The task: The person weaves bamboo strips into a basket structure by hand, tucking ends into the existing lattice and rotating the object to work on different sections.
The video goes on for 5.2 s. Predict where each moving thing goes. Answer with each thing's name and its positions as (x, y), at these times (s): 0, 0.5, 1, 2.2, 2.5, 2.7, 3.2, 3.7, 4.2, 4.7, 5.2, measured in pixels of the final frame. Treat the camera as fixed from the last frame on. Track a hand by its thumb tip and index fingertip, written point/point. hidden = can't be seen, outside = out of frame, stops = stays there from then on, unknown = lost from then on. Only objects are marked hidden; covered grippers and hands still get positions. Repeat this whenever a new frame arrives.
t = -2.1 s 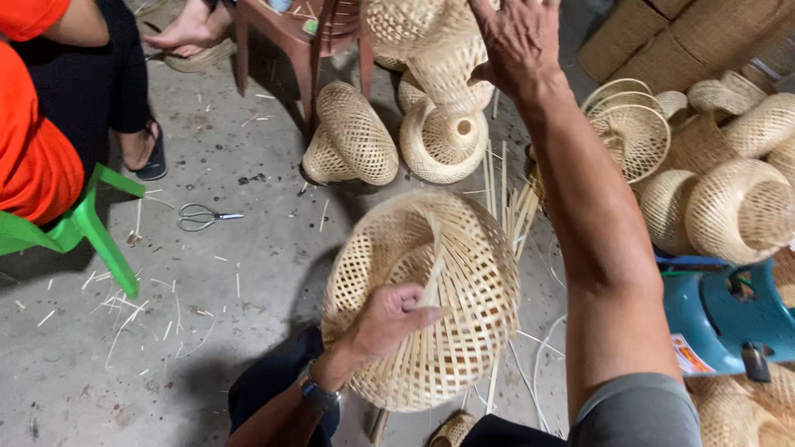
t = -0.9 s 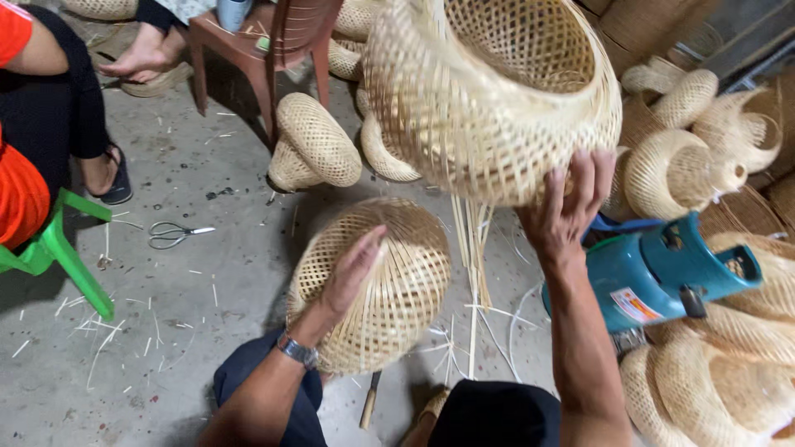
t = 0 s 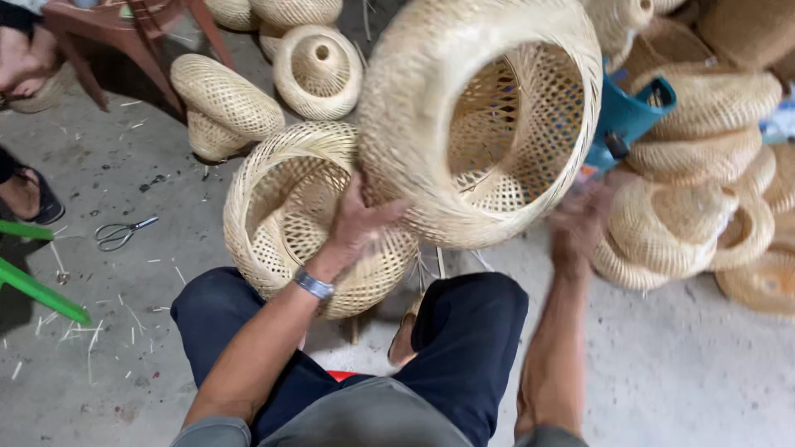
woven bamboo basket with unfinished rim: (317, 220) (326, 209) (345, 200) (381, 215) (392, 196) (385, 174) (380, 162) (369, 199) (373, 208) (363, 191) (373, 180)
woven bamboo basket with finished rim: (481, 118) (492, 145) (507, 149) (580, 186) (650, 357) outside hidden hidden hidden hidden hidden
left hand: (399, 211)/(388, 165) (429, 233)/(395, 171) (421, 235)/(395, 173) (404, 198)/(382, 157) (422, 193)/(384, 139) (429, 183)/(388, 125) (423, 185)/(387, 112) (402, 214)/(363, 142) (400, 239)/(372, 181) (409, 240)/(375, 175) (430, 218)/(436, 198)
right hand: (598, 188)/(580, 153) (535, 203)/(525, 187) (542, 212)/(544, 197) (604, 257)/(613, 249) (697, 419)/(719, 440) (670, 446)/outside (672, 425)/(709, 443) (450, 270)/(490, 230) (423, 281)/(448, 255) (454, 287)/(497, 227) (411, 299)/(452, 245)

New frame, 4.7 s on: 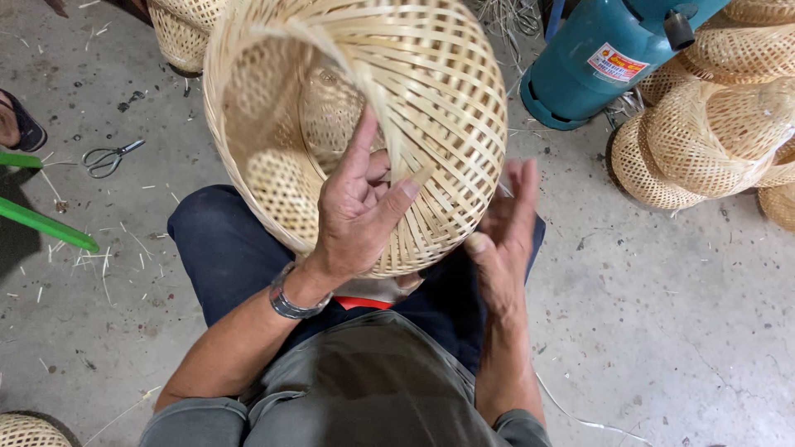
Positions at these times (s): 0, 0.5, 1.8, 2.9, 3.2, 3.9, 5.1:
woven bamboo basket with unfinished rim: (355, 127) (369, 111) (347, 137) (341, 133) (345, 130) (340, 128) (335, 94)
left hand: (413, 185)/(370, 105) (436, 160)/(444, 133) (400, 182)/(424, 165) (415, 203)/(431, 184) (411, 197)/(425, 183) (406, 186)/(412, 155) (407, 184)/(409, 170)
right hand: (464, 238)/(517, 164) (416, 249)/(464, 185) (418, 234)/(442, 210) (414, 237)/(439, 224) (421, 235)/(451, 215) (408, 232)/(430, 208) (412, 227)/(490, 141)

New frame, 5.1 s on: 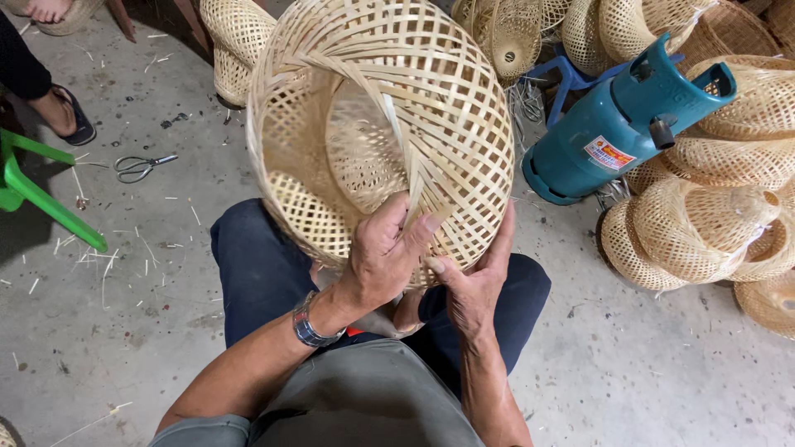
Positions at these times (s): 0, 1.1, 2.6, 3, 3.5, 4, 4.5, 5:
woven bamboo basket with unfinished rim: (380, 137) (362, 144) (355, 153) (353, 154) (359, 157) stops
left hand: (434, 221)/(435, 209) (438, 248)/(444, 227) (424, 214)/(437, 201) (425, 218)/(432, 193) (429, 225)/(439, 201) (419, 236)/(426, 195) (418, 222)/(431, 206) (428, 226)/(435, 194)
right hand: (432, 260)/(505, 194) (462, 286)/(541, 209) (414, 255)/(446, 240) (412, 256)/(456, 231) (443, 253)/(506, 189) (439, 244)/(497, 188) (440, 241)/(498, 195) (436, 247)/(500, 194)

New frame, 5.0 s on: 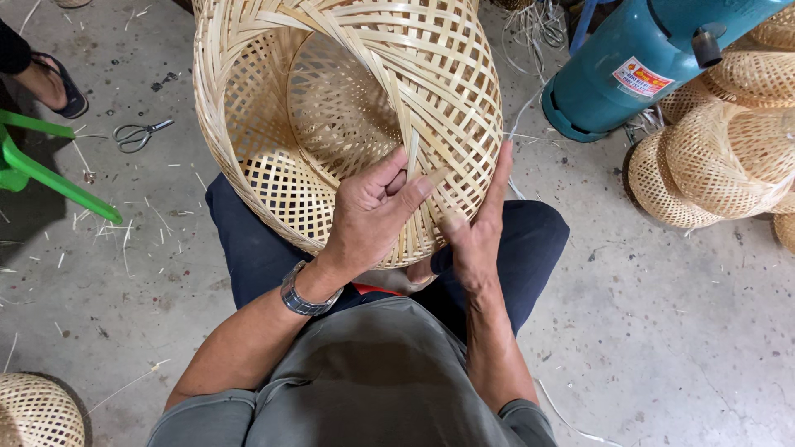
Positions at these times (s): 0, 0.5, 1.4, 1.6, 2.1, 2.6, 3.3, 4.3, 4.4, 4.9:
woven bamboo basket with unfinished rim: (349, 114) (353, 120) (359, 117) (359, 114) (309, 72) (261, 108) (253, 113) (247, 115) (247, 115) (228, 115)
left hand: (429, 184)/(436, 147) (429, 201)/(402, 119) (464, 231)/(475, 130) (456, 213)/(446, 116) (438, 196)/(447, 123) (376, 202)/(366, 131) (360, 217)/(362, 152) (333, 214)/(349, 149) (334, 214)/(351, 149) (344, 196)/(352, 131)
right hand: (440, 207)/(511, 144) (431, 210)/(507, 147) (427, 210)/(509, 154) (433, 212)/(510, 152) (429, 230)/(490, 155) (358, 236)/(426, 161) (373, 241)/(381, 208) (359, 234)/(368, 206) (360, 234)/(370, 206) (372, 216)/(379, 194)

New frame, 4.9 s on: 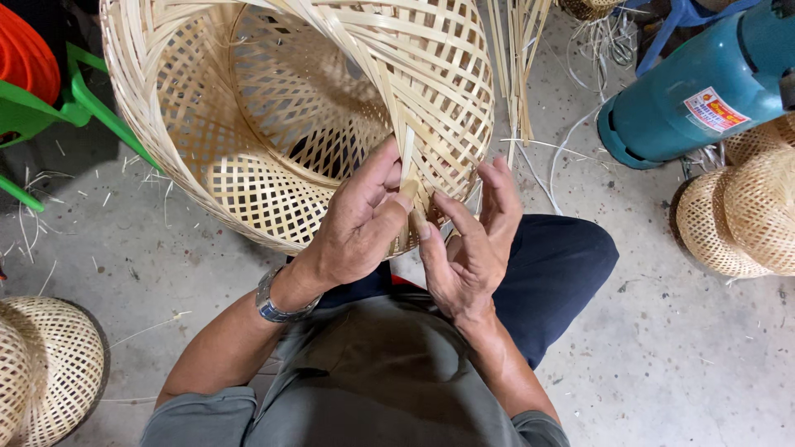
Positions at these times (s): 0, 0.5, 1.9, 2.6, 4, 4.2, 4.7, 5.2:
left hand: (400, 196)/(421, 129) (401, 196)/(409, 127) (391, 203)/(394, 116) (410, 194)/(409, 139) (406, 173)/(425, 147) (411, 174)/(426, 142) (405, 167)/(427, 142) (401, 167)/(419, 145)
right hand: (424, 221)/(437, 200) (414, 226)/(429, 201) (420, 207)/(436, 184) (435, 218)/(444, 187) (409, 222)/(420, 203) (410, 221)/(422, 201) (410, 226)/(420, 197) (411, 232)/(424, 195)

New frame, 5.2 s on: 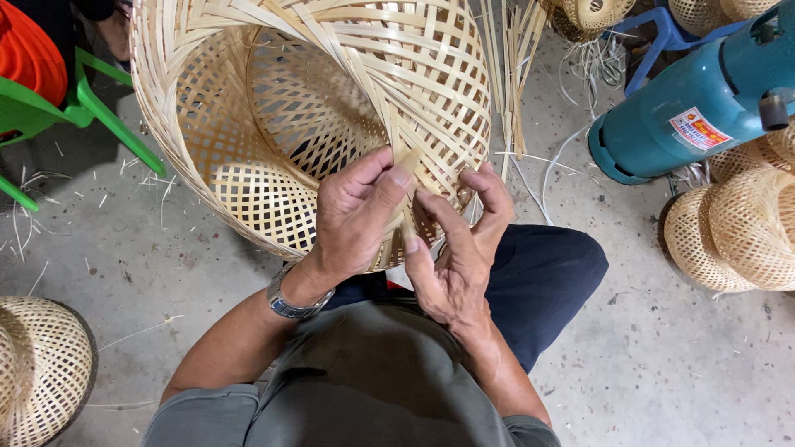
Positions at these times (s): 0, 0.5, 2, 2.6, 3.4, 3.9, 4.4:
left hand: (403, 176)/(420, 156) (402, 177)/(416, 157) (391, 160)/(412, 144) (396, 166)/(421, 156) (412, 166)/(422, 149) (409, 157)/(417, 134) (407, 163)/(421, 146)
right hand: (412, 239)/(425, 204) (411, 227)/(430, 202) (407, 231)/(431, 203) (407, 224)/(439, 188) (405, 229)/(434, 196) (422, 233)/(446, 202) (413, 227)/(438, 190)

